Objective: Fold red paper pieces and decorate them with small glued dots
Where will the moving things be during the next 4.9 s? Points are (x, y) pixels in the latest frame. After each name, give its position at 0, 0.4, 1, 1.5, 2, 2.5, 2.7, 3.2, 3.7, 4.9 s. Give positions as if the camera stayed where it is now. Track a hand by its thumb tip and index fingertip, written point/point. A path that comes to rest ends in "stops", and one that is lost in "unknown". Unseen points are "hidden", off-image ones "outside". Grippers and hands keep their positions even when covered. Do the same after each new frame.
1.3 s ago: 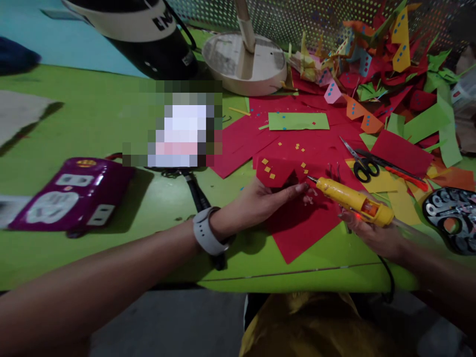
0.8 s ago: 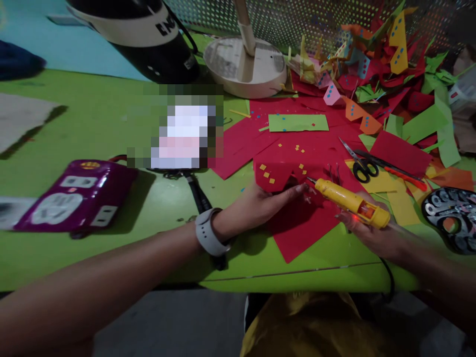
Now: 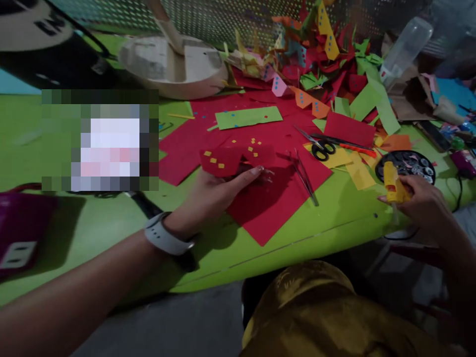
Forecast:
folded red paper with yellow dots: (231, 159) (221, 156) (187, 139) (190, 140) (129, 107) (164, 125) (172, 130) (181, 134) (184, 133) (208, 142)
metal tweezers: (306, 178) (306, 178) (306, 178) (311, 146) (321, 146) (299, 128) (294, 134) (296, 137) (296, 138) (304, 134)
left hand: (264, 168)/(263, 172) (259, 161)/(254, 161) (232, 142)/(224, 140) (230, 143)/(228, 145) (187, 112)/(184, 119) (207, 129)/(204, 128) (213, 131)/(210, 132) (220, 138)/(219, 140) (224, 138)/(223, 141) (240, 147)/(242, 153)
right hand: (382, 193)/(393, 184) (392, 194)/(402, 182) (322, 191)/(301, 191) (308, 153)/(303, 147) (285, 145)/(300, 162) (259, 127)/(274, 134) (258, 130)/(268, 138) (262, 135)/(266, 135) (262, 138)/(265, 138) (260, 129)/(263, 130)

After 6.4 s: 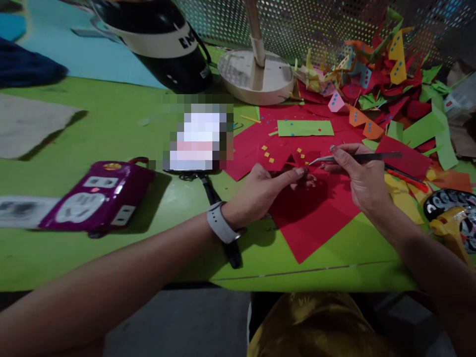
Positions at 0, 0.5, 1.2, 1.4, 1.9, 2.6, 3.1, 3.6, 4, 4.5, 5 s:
metal tweezers: (357, 158) (357, 158) (358, 158) (357, 158) (357, 158) (357, 160) (359, 160) (360, 159) (356, 160) (357, 160) (363, 168)

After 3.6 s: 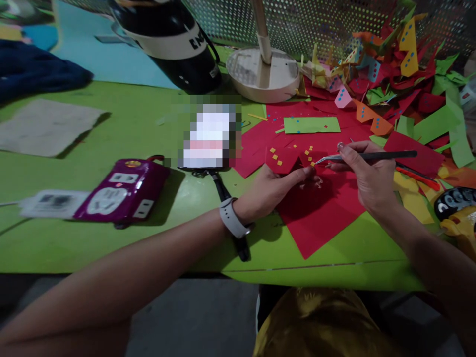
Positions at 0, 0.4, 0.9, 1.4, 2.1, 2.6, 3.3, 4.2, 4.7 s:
metal tweezers: (367, 156) (364, 157) (366, 158) (376, 167) (361, 183) (359, 183) (360, 182) (360, 183) (359, 186)
left hand: (315, 167)/(314, 172) (316, 169)/(313, 168) (317, 170)/(316, 170) (318, 171)/(316, 166) (317, 171)/(314, 158) (309, 165)/(311, 165) (321, 179)/(317, 163) (322, 179)/(315, 173) (321, 181)/(315, 165)
right hand: (339, 143)/(344, 150) (337, 143)/(343, 149) (338, 144)/(342, 151) (343, 141)/(331, 147) (323, 161)/(324, 170) (322, 161)/(324, 171) (325, 160)/(326, 170) (324, 161)/(325, 172) (322, 162)/(323, 171)

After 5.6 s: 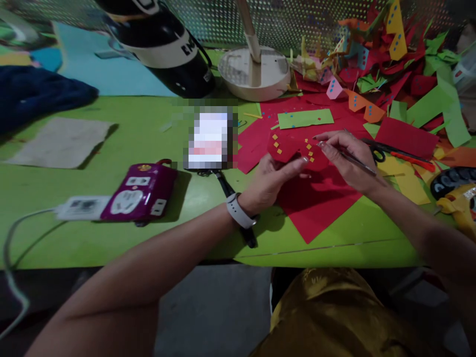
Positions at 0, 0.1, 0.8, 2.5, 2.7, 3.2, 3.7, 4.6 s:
folded red paper with yellow dots: (294, 147) (298, 144) (293, 128) (315, 163) (312, 154) (310, 150) (309, 150) (397, 94)
left hand: (306, 158)/(305, 153) (283, 137)/(289, 140) (272, 124)/(285, 127) (304, 153)/(306, 162) (296, 145)/(296, 153) (295, 142)/(293, 148) (294, 141)/(293, 148) (298, 145)/(300, 158)
right hand: (319, 145)/(322, 153) (324, 140)/(327, 149) (353, 152)/(335, 154) unknown

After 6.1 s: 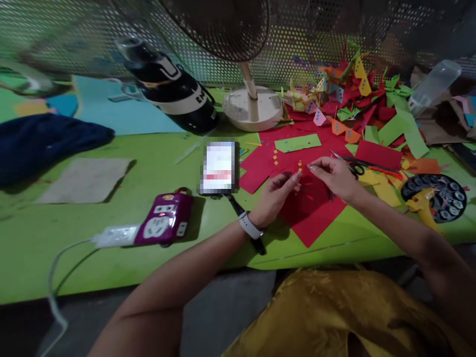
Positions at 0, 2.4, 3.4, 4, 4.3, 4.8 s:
metal tweezers: (331, 192) (331, 192) (331, 192) (335, 175) (347, 167) (365, 176)
left hand: (301, 176)/(299, 182) (361, 253)/(326, 255) unknown
right hand: (306, 167)/(308, 171) (320, 263)/(311, 270) (372, 220)/(362, 215) (328, 187)/(327, 167) (352, 182)/(344, 171) (351, 212)/(337, 202)

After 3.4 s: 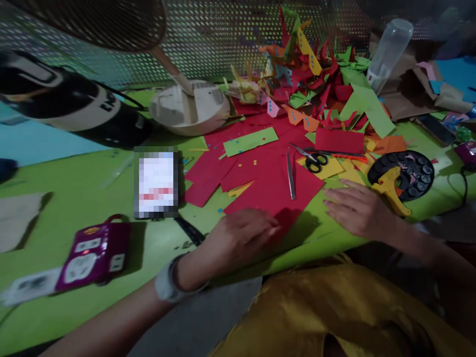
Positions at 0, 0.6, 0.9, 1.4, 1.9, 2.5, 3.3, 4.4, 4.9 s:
metal tweezers: (291, 174) (290, 171) (305, 160) (321, 168) stops
red paper sheet: (274, 197) (269, 201) (275, 198) (270, 199) (280, 212) (279, 211) (273, 180) (233, 140) (270, 245)
right hand: (331, 215)/(321, 211) (290, 184)/(288, 162) (317, 174)/(310, 163) (318, 207)/(301, 199) (313, 215)/(299, 216) (329, 191)/(320, 162) (322, 168)/(321, 167) (305, 207)/(295, 185) (321, 228)/(311, 228)

